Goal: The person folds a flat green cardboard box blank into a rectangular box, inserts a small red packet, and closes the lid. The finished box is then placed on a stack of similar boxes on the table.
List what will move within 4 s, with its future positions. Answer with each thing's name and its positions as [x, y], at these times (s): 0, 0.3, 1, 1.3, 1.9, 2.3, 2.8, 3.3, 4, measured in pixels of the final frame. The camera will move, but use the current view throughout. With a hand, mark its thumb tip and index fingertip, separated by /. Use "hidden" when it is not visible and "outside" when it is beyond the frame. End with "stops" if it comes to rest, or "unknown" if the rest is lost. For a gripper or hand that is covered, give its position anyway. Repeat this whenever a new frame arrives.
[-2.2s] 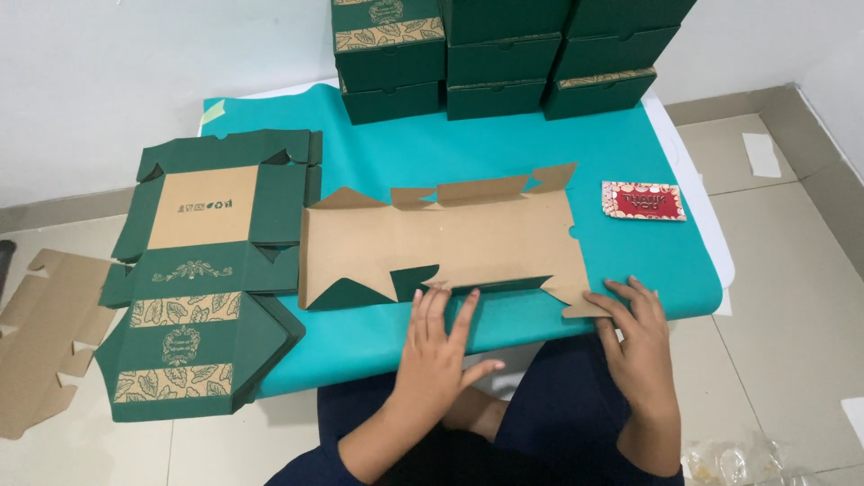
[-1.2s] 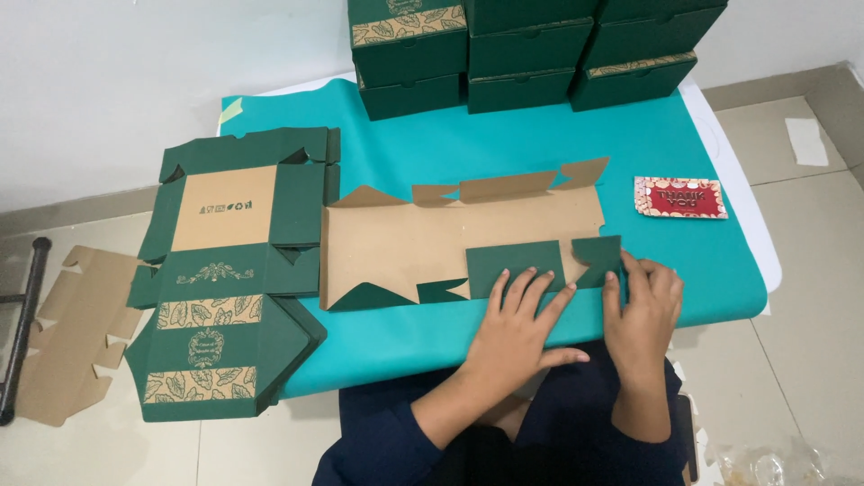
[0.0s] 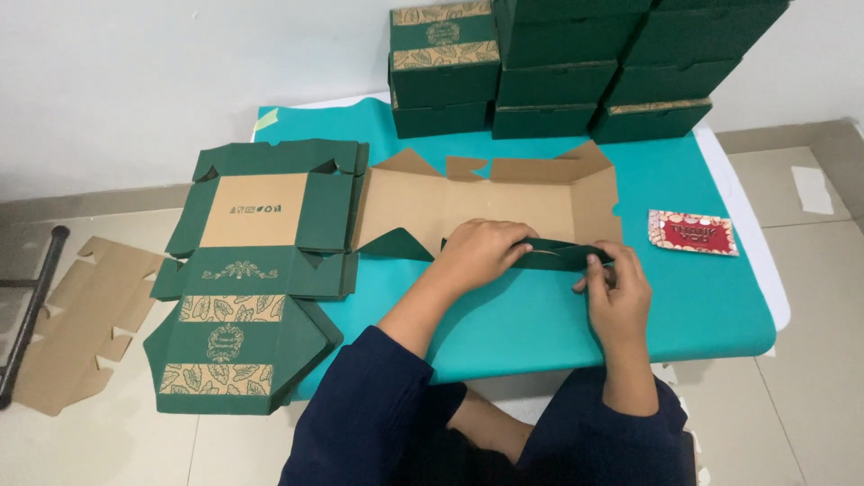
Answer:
green cardboard box with leaf pattern: [493, 212] [491, 214] [474, 206] [478, 213] [485, 212] [489, 209] [495, 209] [519, 228] [491, 210]
left hand: [527, 249]/[532, 240] [531, 258]/[535, 245] [536, 251]/[537, 222] [456, 268]/[429, 239] [482, 260]/[476, 259] [487, 256]/[483, 257] [503, 263]/[503, 266] [503, 281]/[501, 280] [530, 317]/[488, 240]
right hand: [596, 258]/[596, 248] [585, 259]/[576, 242] [568, 253]/[557, 229] [568, 254]/[556, 238] [551, 260]/[542, 249] [552, 261]/[541, 254] [547, 263]/[537, 256] [612, 250]/[606, 238] [530, 291]/[511, 280]

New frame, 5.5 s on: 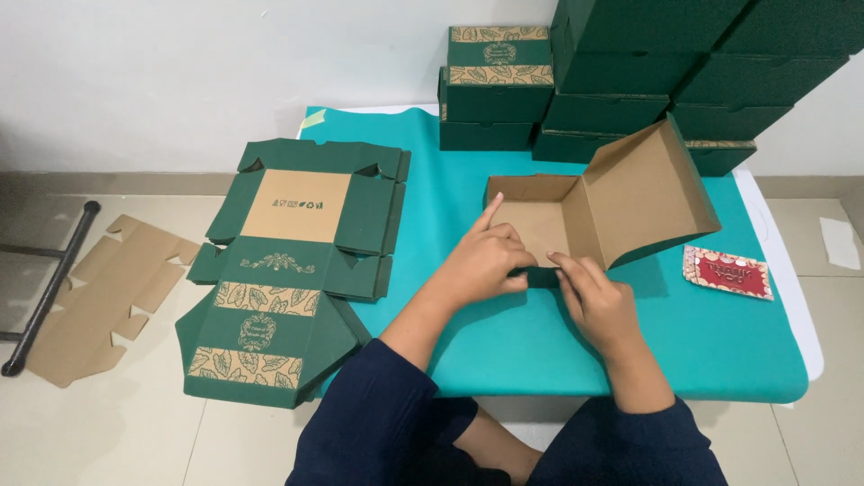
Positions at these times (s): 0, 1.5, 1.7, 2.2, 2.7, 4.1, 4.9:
green cardboard box with leaf pattern: [574, 220] [570, 214] [569, 213] [565, 212] [560, 229] [537, 234] [547, 238]
red thank-you card: [729, 273] [729, 273] [729, 273] [729, 273] [729, 273] [727, 266] [527, 251]
left hand: [526, 274]/[532, 266] [530, 261]/[521, 252] [533, 267]/[524, 255] [537, 271]/[531, 267] [493, 210]/[495, 198] [477, 211]/[471, 228] [485, 215]/[482, 200]
right hand: [559, 271]/[549, 256] [564, 270]/[560, 257] [560, 271]/[556, 257] [562, 271]/[553, 253] [585, 266]/[583, 276] [712, 286]/[715, 281] [821, 345]/[808, 322]

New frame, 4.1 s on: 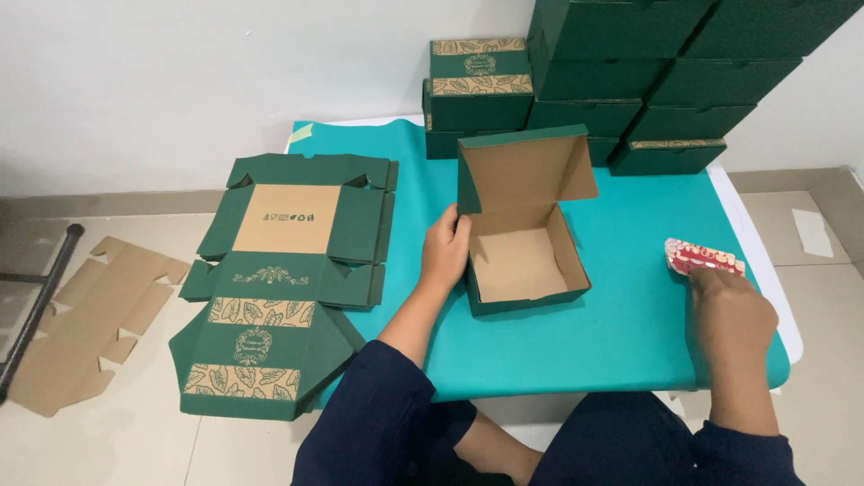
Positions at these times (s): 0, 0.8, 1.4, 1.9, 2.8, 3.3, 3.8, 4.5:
green cardboard box with leaf pattern: [524, 236] [534, 240] [519, 233] [531, 229] [538, 229] [537, 233] [546, 239] [556, 239]
red thank-you card: [706, 259] [518, 244] stops
left hand: [465, 217]/[460, 233] [473, 220]/[470, 206] [471, 217]/[477, 204] [486, 210]/[498, 207] [477, 218]/[473, 202] [477, 215]/[477, 196] [480, 222]/[496, 197] [502, 228]/[492, 183]
right hand: [693, 279]/[695, 274] [795, 328]/[782, 307] [704, 401]/[721, 392] [662, 430]/[667, 433] [556, 278]/[542, 260] [636, 193]/[661, 150] [642, 210]/[622, 185] [601, 216]/[612, 191]

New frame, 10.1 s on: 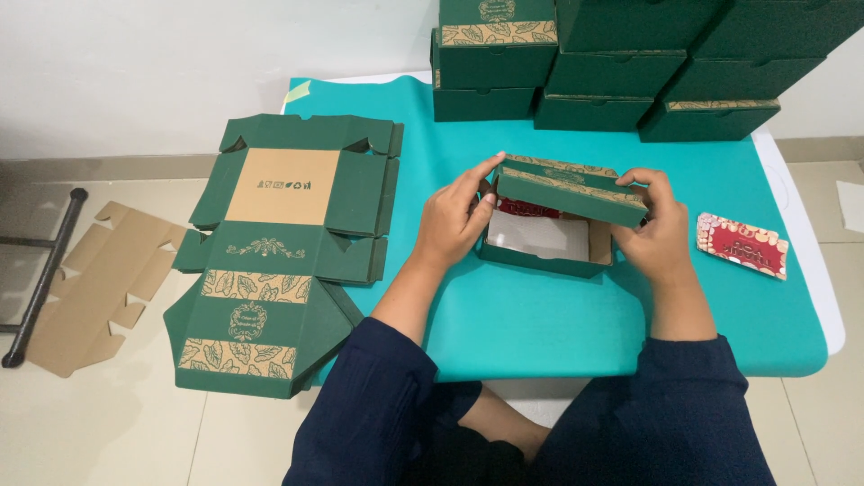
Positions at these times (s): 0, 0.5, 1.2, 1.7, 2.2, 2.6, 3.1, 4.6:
green cardboard box with leaf pattern: [556, 216] [555, 216] [562, 202] [560, 193] [558, 193] [558, 194] [540, 185] outside
left hand: [490, 199]/[500, 158] [489, 198]/[500, 157] [487, 208]/[504, 166] [515, 219]/[507, 167] [511, 214]/[508, 176] [513, 218]/[491, 148] [524, 221]/[505, 168] [429, 171]/[429, 149]
right hand: [608, 208]/[619, 179] [606, 206]/[620, 181] [599, 204]/[622, 176] [634, 222]/[625, 163] [619, 220]/[606, 191] [610, 220]/[621, 156] [569, 230]/[576, 185] [509, 41]/[507, 24]

